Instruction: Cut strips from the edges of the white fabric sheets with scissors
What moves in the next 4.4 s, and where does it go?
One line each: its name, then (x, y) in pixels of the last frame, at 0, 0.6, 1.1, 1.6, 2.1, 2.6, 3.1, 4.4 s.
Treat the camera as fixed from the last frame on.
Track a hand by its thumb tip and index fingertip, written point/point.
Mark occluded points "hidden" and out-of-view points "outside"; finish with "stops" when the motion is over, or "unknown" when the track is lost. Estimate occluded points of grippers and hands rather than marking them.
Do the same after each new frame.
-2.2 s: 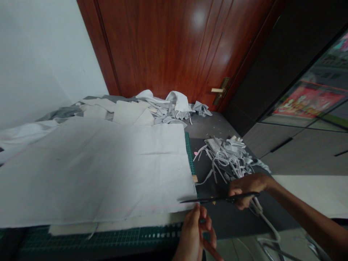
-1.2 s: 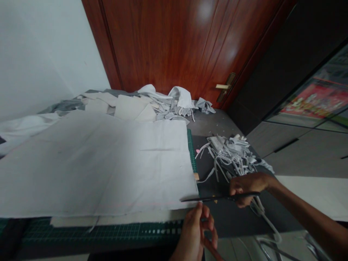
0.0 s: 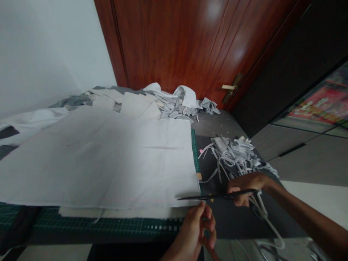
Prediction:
black tailor scissors: (217, 196) (217, 197) (217, 197) (216, 198) (216, 199) (215, 196) (210, 197) (208, 198)
left hand: (205, 199)/(209, 217) (208, 203)/(211, 221) (208, 204)/(210, 221) (208, 203)/(211, 221) (209, 202)/(213, 221) (210, 204)/(214, 223) stops
right hand: (238, 210)/(239, 205) (240, 212)/(241, 205) (240, 211)/(242, 205) (241, 215)/(241, 208) (239, 215)/(239, 208) (237, 212)/(240, 205) (230, 212)/(235, 207) (228, 213)/(233, 207)

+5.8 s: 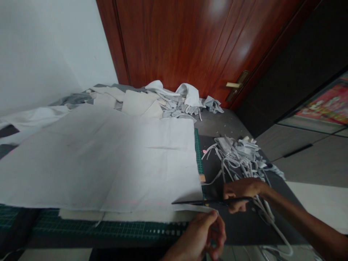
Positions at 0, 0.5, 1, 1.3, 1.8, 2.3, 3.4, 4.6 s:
left hand: (218, 209)/(223, 232) (219, 211)/(223, 234) (220, 211)/(223, 233) (221, 212)/(223, 234) (221, 212)/(224, 235) (222, 212)/(224, 235) (226, 213)/(231, 236) (227, 214)/(231, 241)
right hand: (234, 217)/(239, 210) (230, 216)/(235, 209) (230, 217)/(233, 208) (229, 216)/(234, 208) (230, 217)/(233, 211) (228, 218)/(232, 209) (229, 214)/(232, 207) (227, 212)/(229, 208)

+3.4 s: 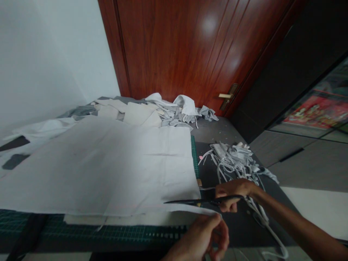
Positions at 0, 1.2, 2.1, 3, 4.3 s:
left hand: (221, 214)/(226, 238) (222, 216)/(227, 243) (224, 219)/(227, 245) (223, 218)/(228, 245) (228, 226)/(235, 251)
right hand: (224, 216)/(228, 211) (222, 215)/(225, 212) (217, 214)/(222, 211) (217, 217)/(222, 213) (217, 218)/(223, 213)

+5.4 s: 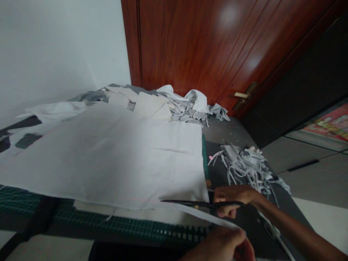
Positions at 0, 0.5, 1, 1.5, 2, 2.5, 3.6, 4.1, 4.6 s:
black tailor scissors: (201, 204) (201, 204) (200, 205) (195, 203) (194, 204) (193, 205) (193, 207) stops
left hand: (239, 234)/outside (245, 234)/outside (245, 234)/outside (249, 240)/outside (246, 242)/outside (247, 241)/outside (174, 232)/(179, 219) unknown
right hand: (219, 220)/(222, 217) (221, 223)/(227, 220) (221, 223)/(227, 219) (213, 222)/(222, 215) (209, 222)/(217, 218) stops

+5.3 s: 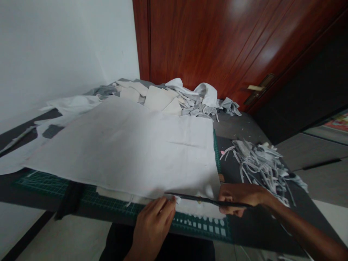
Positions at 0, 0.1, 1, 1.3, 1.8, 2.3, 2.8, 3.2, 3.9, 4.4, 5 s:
black tailor scissors: (204, 200) (204, 200) (205, 199) (205, 198) (204, 199) (206, 199) (206, 198) (204, 197) (197, 197) (196, 198) (194, 198)
left hand: (173, 205)/(177, 201) (173, 205)/(177, 201) (171, 202)/(177, 199) (167, 200)/(173, 196) (163, 203)/(166, 201) (167, 198)/(170, 198) (165, 196)/(170, 197) (163, 198)/(168, 202) (159, 200)/(170, 198) stops
right hand: (221, 216)/(233, 213) (220, 216)/(232, 214) (221, 214)/(234, 216) (222, 211)/(237, 217) (222, 214)/(237, 219) (224, 214)/(237, 217) (223, 211)/(236, 213) (221, 209)/(235, 214) (212, 209)/(227, 211) (209, 209)/(223, 212) (208, 208)/(222, 213)

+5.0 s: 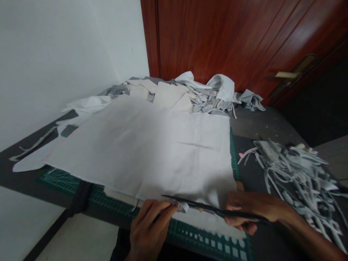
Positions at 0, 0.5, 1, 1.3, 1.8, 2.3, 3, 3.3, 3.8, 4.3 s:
black tailor scissors: (207, 208) (207, 207) (207, 207) (207, 207) (206, 208) (207, 210) (198, 209) (194, 208) stops
left hand: (169, 208)/(178, 207) (170, 208)/(179, 208) (167, 208)/(176, 208) (166, 206)/(176, 207) (164, 206)/(173, 207) (164, 211)/(172, 215) (164, 218)/(173, 219) (164, 217)/(174, 218) (167, 217)/(174, 217) (169, 220)/(175, 218)
right hand: (224, 225)/(242, 232) (225, 225)/(244, 231) (226, 227)/(244, 231) (224, 227)/(245, 233) (223, 226)/(245, 231) (224, 232)/(247, 232) (211, 228)/(231, 229) (207, 227)/(227, 231) (210, 222)/(222, 226) (211, 222)/(222, 226)

